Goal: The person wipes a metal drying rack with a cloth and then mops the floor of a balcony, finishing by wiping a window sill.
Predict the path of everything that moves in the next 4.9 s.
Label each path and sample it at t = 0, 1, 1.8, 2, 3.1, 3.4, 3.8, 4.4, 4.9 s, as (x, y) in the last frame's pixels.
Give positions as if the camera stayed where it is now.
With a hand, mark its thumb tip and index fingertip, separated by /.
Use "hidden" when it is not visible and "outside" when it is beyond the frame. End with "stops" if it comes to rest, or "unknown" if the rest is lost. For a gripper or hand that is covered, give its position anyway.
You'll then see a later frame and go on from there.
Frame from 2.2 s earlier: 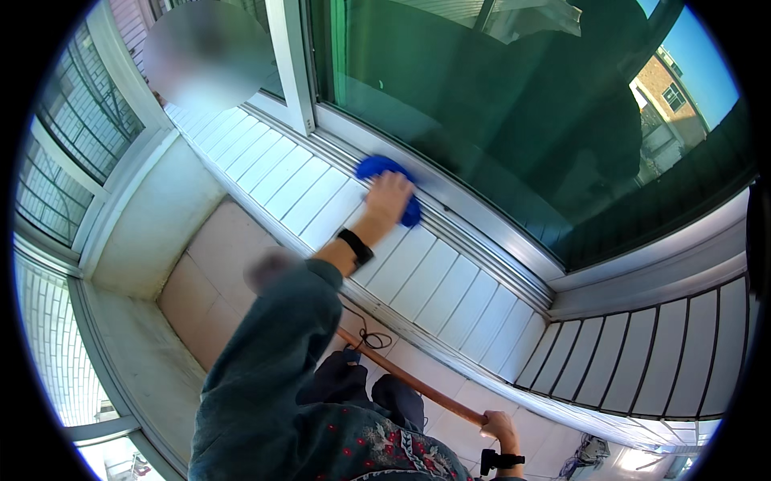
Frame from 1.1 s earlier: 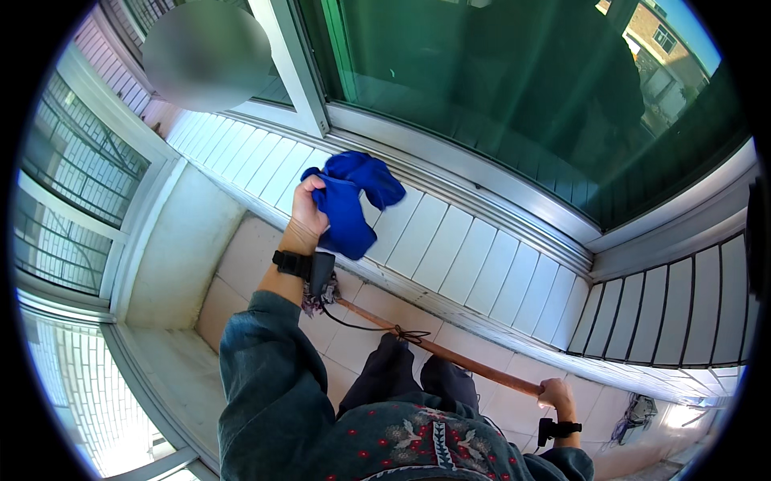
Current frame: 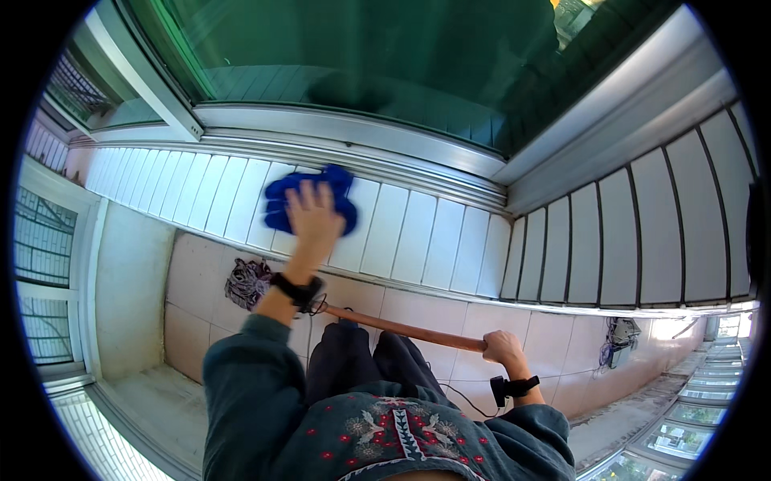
blue cloth: (311, 198) (249, 189) (334, 114) (445, 137) (451, 231) (429, 221) (442, 227) (343, 213) (166, 164)
string mop with wooden handle: (379, 325) (361, 327) (364, 323) (387, 332) (381, 336) (378, 340) (389, 339) (364, 331) (330, 317)
left hand: (332, 215)/(320, 184) (245, 180)/(230, 173) (354, 132)/(335, 118) (443, 155)/(431, 135) (420, 200)/(451, 194) (394, 189)/(413, 192) (432, 233)/(427, 197) (349, 230)/(351, 210) (164, 168)/(160, 159)
right hand: (488, 350)/(487, 347) (484, 357)/(483, 353) (484, 352)/(484, 348) (480, 358)/(481, 355) (479, 361)/(479, 357) (476, 368)/(476, 362) (479, 367)/(479, 362) (486, 372)/(487, 362) (494, 377)/(499, 366)

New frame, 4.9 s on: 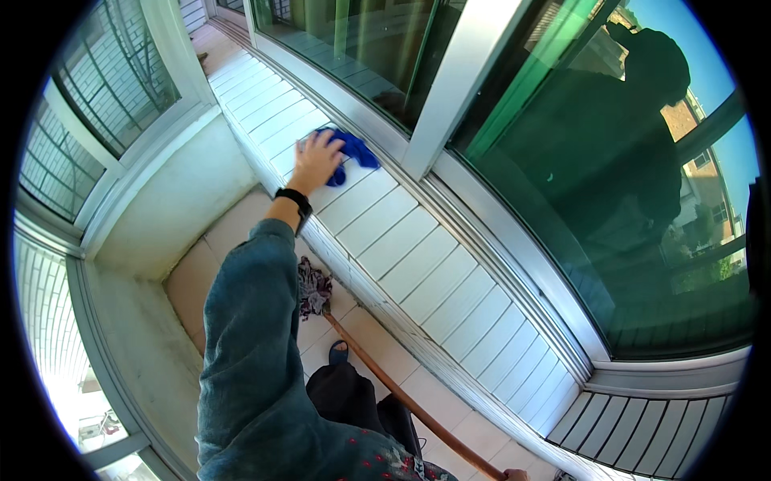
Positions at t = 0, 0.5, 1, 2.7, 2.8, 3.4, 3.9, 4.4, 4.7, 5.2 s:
blue cloth: (341, 153) (348, 181) (341, 185) stops
string mop with wooden handle: (383, 378) (377, 369) (305, 287) (283, 272) (262, 261) (192, 306) (232, 313) (289, 305) (244, 293) (159, 287)
left hand: (338, 156)/(339, 142) (356, 197)/(355, 169) (301, 322)/(305, 310) (317, 296)/(317, 295) (300, 283)/(301, 281) (223, 318)/(224, 312) (278, 327)/(276, 319) (363, 331)/(363, 325) (291, 299)/(291, 297) (193, 270)/(191, 267)
right hand: outside/(500, 479) outside/(502, 477) (386, 373)/(402, 368) (357, 376)/(364, 372) (332, 358)/(340, 355) (252, 351)/(258, 350) (334, 370)/(343, 361) (443, 386)/(454, 371) (344, 330)/(353, 321) (163, 234)/(165, 236)

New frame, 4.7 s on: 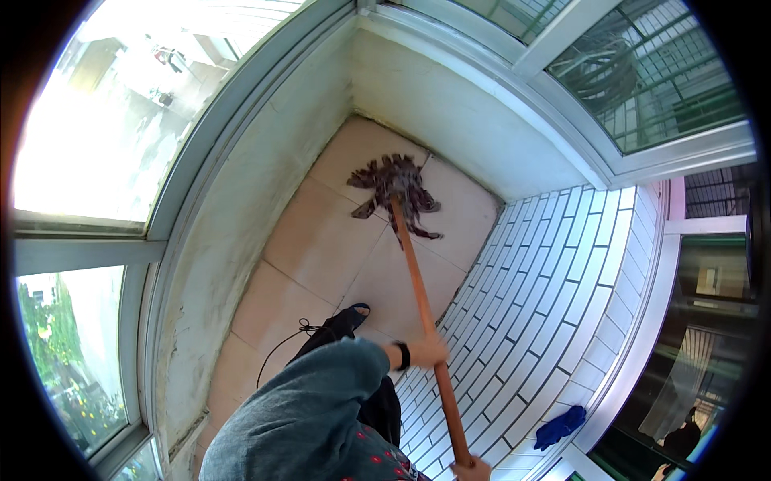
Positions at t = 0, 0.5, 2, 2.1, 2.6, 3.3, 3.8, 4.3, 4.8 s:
string mop with wooden handle: (424, 307) (410, 230) (382, 356) (421, 331) (500, 308) (387, 392) (284, 395) (268, 400) (222, 446)
left hand: (436, 359)/(437, 358) (438, 250)/(441, 247) (447, 340)/(445, 330) (474, 326)/(474, 317) (515, 322)/(517, 318) (444, 403)/(444, 397) (340, 379)/(339, 372) (322, 385)/(320, 380) (255, 424)/(255, 420)
right hand: (452, 464)/(460, 463) (543, 352)/(537, 345) outside outside (551, 457)/(530, 460) outside outside outside (226, 471)/(233, 477)

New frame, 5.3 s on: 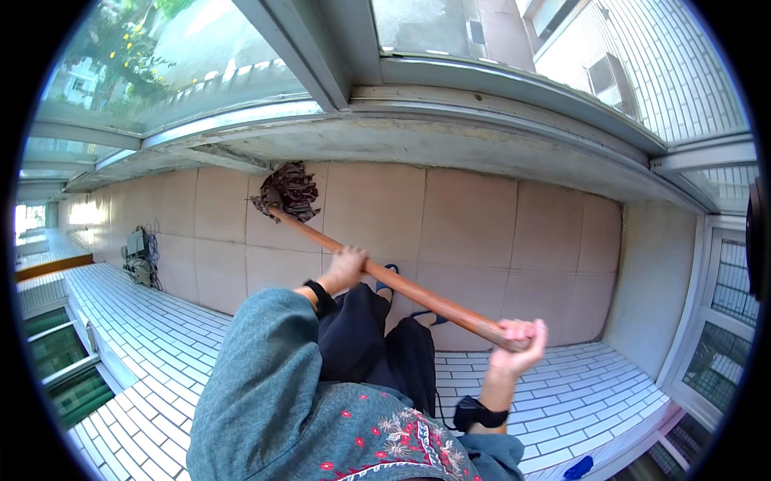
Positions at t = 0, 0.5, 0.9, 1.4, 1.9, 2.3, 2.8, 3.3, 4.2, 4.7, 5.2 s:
blue cloth: (578, 468) (578, 468) (578, 468) (582, 468) (564, 456) (618, 429) (653, 406) (654, 405) (597, 440) (598, 444) (540, 467)
string mop with wooden handle: (337, 248) (505, 339) (600, 373) (632, 319) (664, 297) (677, 294) (680, 295) (686, 292) (679, 293) stops
left hand: (362, 271)/(365, 259) (498, 359)/(504, 351) (562, 349)/(570, 345) (628, 327)/(631, 324) (665, 296)/(666, 293) (680, 290)/(682, 288) (685, 291)/(686, 286) (690, 291)/(690, 287) (687, 295)/(687, 290) stops
right hand: (542, 324)/(531, 337) (629, 477)/outside (595, 477)/(596, 476) (587, 451)/(591, 458) (574, 443)/(571, 456) (632, 411)/(630, 422) (666, 385)/(669, 385) (656, 398)/(654, 407) (603, 445)/(599, 447) (600, 451)/(594, 465) (556, 459)/(546, 468)

